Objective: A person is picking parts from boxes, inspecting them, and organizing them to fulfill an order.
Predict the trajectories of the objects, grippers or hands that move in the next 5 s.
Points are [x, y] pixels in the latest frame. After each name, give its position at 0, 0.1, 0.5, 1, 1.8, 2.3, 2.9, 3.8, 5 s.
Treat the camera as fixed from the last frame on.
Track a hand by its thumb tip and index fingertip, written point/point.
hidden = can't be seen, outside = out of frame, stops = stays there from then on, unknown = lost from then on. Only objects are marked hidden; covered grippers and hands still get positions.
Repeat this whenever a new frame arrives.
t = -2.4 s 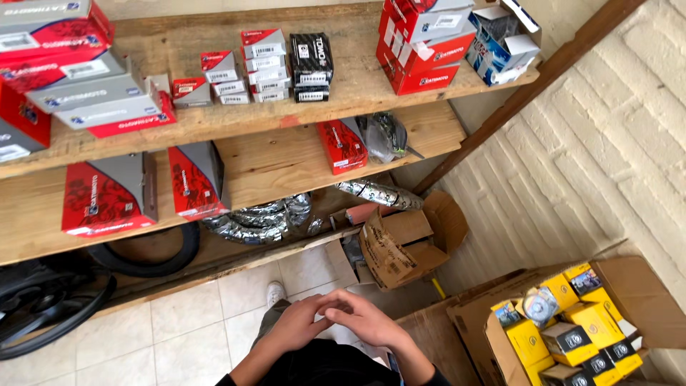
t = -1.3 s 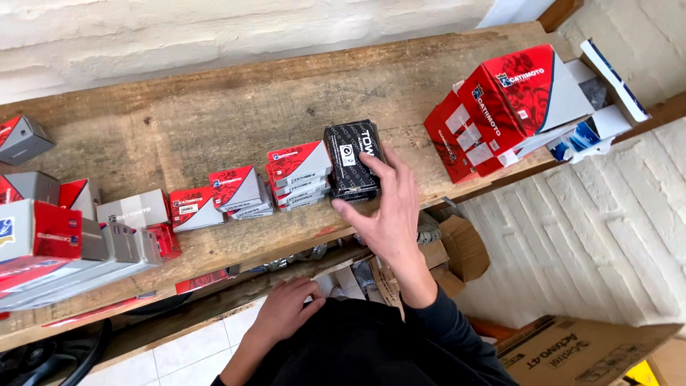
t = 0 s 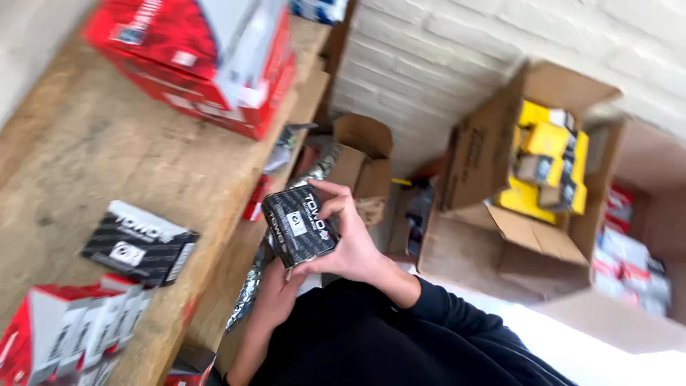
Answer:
black TOWO box: [299, 225] [321, 246] [398, 312] outside outside outside outside outside outside
left hand: [305, 264]/[311, 250] [315, 274]/[321, 255] [362, 307]/[375, 291] outside/[504, 365] outside outside outside outside outside
right hand: [299, 274]/[324, 218] [314, 288]/[339, 241] [382, 353]/[416, 305] outside outside outside outside outside outside

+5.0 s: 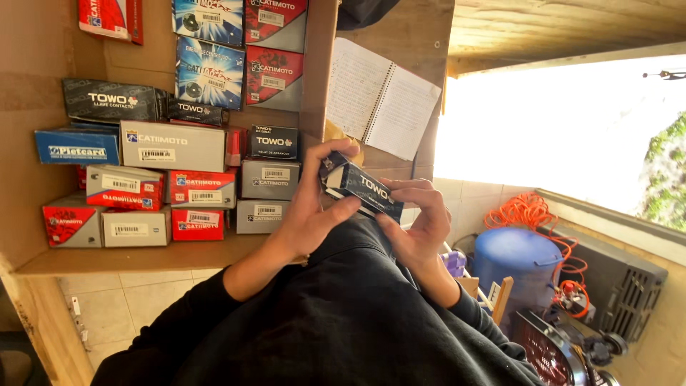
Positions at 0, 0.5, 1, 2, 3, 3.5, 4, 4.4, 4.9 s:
black TOWO box: [361, 188] [444, 243] [449, 235] [418, 221] [376, 199] [384, 200] [392, 201] [400, 201] [400, 201]
round black and brass horn: [371, 145] hidden hidden hidden hidden [405, 196] [391, 191] [396, 201] [351, 194]
translucent plastic bag: hidden hidden hidden hidden [420, 166] [407, 199] [403, 199] [416, 195] [406, 146]
left hand: [361, 203]/[346, 143] [392, 223]/[373, 183] [405, 210]/[372, 174] [385, 194]/[370, 167] [352, 185]/[341, 175] [379, 180]/[374, 165] [358, 171]/[376, 168] [375, 182]/[381, 177] [325, 180]/[339, 185]
right hand: [373, 217]/[395, 197] [406, 263]/[429, 212] [427, 216]/[434, 201] [389, 204]/[384, 198] [437, 155]/[417, 150] [395, 220]/[400, 163] [412, 198]/[416, 203] [434, 181]/[436, 192] [431, 150]/[421, 149]

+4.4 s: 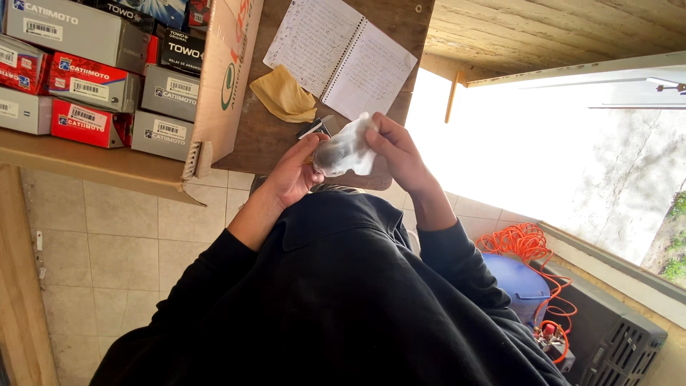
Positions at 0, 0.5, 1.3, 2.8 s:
round black and brass horn: [330, 157] [295, 151] [300, 125] hidden
translucent plastic bag: [346, 148] [359, 105] [357, 121] [357, 121]
left hand: [316, 136]/[327, 134] [267, 128]/[284, 138] [268, 123]/[273, 109] [294, 124]/[298, 115]
right hand: [365, 131]/[369, 147] [389, 115]/[379, 115] [303, 136]/[304, 128] [281, 139]/[292, 119]

